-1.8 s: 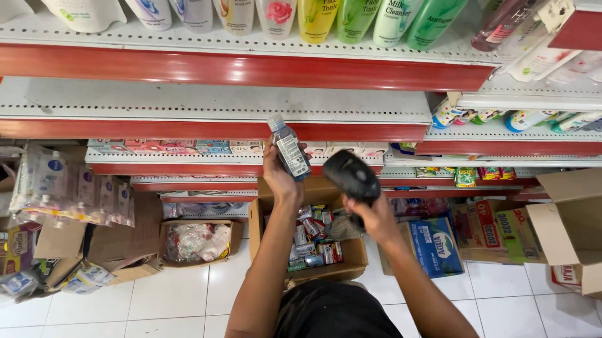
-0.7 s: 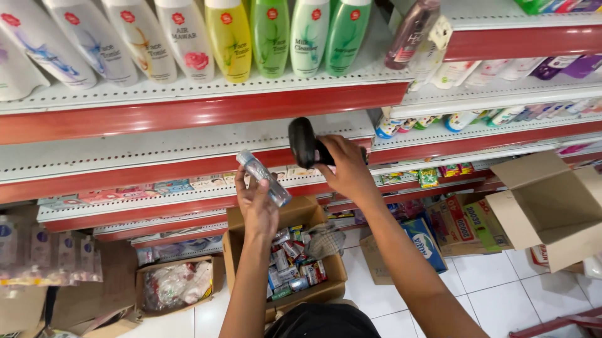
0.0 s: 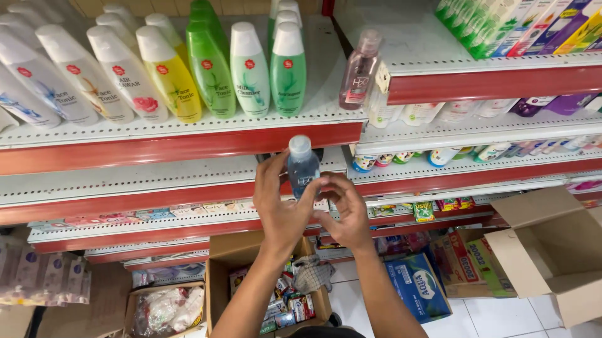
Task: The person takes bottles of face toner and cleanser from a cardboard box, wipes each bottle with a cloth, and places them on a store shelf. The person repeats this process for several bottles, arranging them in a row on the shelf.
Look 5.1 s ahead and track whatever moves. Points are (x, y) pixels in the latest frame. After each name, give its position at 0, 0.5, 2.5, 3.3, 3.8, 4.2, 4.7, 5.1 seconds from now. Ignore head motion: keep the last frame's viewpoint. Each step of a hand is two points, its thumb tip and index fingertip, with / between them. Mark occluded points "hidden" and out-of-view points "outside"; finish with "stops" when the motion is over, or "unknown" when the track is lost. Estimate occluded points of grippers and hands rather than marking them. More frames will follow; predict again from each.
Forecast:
small blue micellar water bottle: (303, 171) (312, 84) (338, 69) hidden hidden hidden hidden hidden
small pink micellar water bottle: hidden hidden hidden hidden hidden (260, 264) (250, 276) (294, 270)
grey checked cloth: (311, 274) (311, 274) (311, 274) (311, 274) (311, 274) (311, 274) (301, 257) (306, 249)
left hand: (322, 179)/(287, 150) (321, 94)/(326, 33) (316, 110)/(306, 87) (216, 288)/(203, 260) (218, 283)/(207, 255) (214, 281)/(202, 255) (238, 273)/(249, 263) (277, 260)/(289, 249)
right hand: (314, 204)/(323, 177) (314, 118)/(333, 102) (360, 120)/(373, 107) (285, 281)/(288, 276) (272, 249)/(280, 242) (263, 265)/(263, 257) (301, 259)/(303, 243) (294, 243)/(301, 237)

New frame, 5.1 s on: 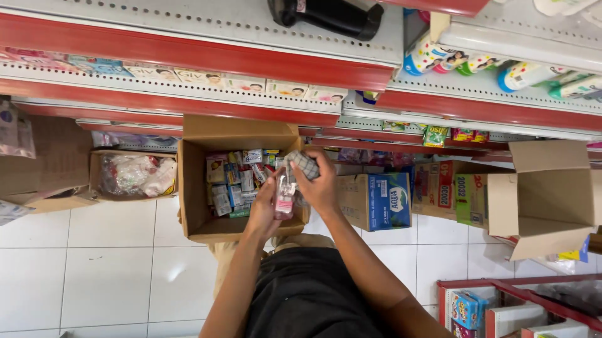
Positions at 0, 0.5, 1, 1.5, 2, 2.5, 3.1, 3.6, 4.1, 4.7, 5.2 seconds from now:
black barcode scanner: (325, 15) (325, 15) (325, 15) (325, 15) (325, 15) (325, 15) (325, 15) (325, 15) (313, 17) (325, 167) (306, 170)
small pink micellar water bottle: (285, 192) (309, 202) (317, 195) (307, 187) (303, 180) (271, 165) (297, 191) (260, 185) (267, 145) (232, 95) (235, 98)
grey checked cloth: (302, 169) (313, 174) (318, 155) (309, 158) (296, 145) (292, 177) (307, 176) (298, 201) (296, 187) stops
left hand: (266, 177)/(282, 165) (300, 181)/(300, 160) (297, 174)/(312, 165) (298, 170)/(306, 159) (279, 165)/(298, 156) (249, 161)/(274, 156) (294, 196)/(289, 172) (259, 191)/(261, 178) (246, 146)/(267, 124) (204, 108)/(215, 76) (203, 111)/(219, 75)
right hand: (293, 165)/(303, 158) (306, 177)/(318, 160) (324, 152)/(332, 141) (320, 145)/(328, 137) (295, 151)/(299, 134) (291, 185)/(293, 173) (299, 158)/(294, 146) (311, 187)/(308, 168) (319, 66)/(325, 19) (331, 204)/(320, 194) (314, 203)/(304, 197)

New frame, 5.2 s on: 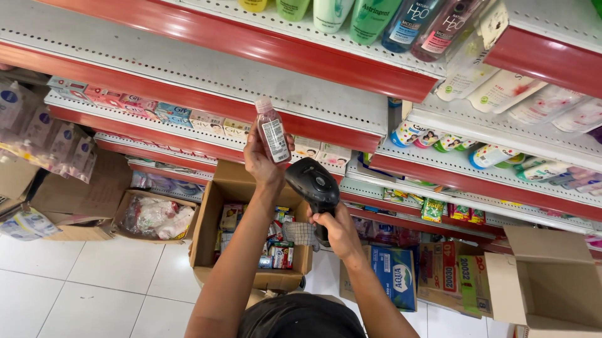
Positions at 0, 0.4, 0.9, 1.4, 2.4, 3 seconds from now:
black barcode scanner: (315, 192) (340, 123) (333, 94) (330, 86) stops
small pink micellar water bottle: (273, 131) (284, 139) (330, 136) (460, 33) (463, 14) (464, 18)
left hand: (250, 136)/(265, 116) (289, 151)/(266, 119) (341, 154)/(315, 121) (447, 73)/(461, 13) (438, 57)/(444, 27) (425, 69)/(426, 64)
right hand: (318, 215)/(311, 211) (333, 145)/(345, 111) (339, 110)/(344, 87) (428, 87)/(461, 65) (442, 59)/(464, 42) (444, 63)/(464, 49)

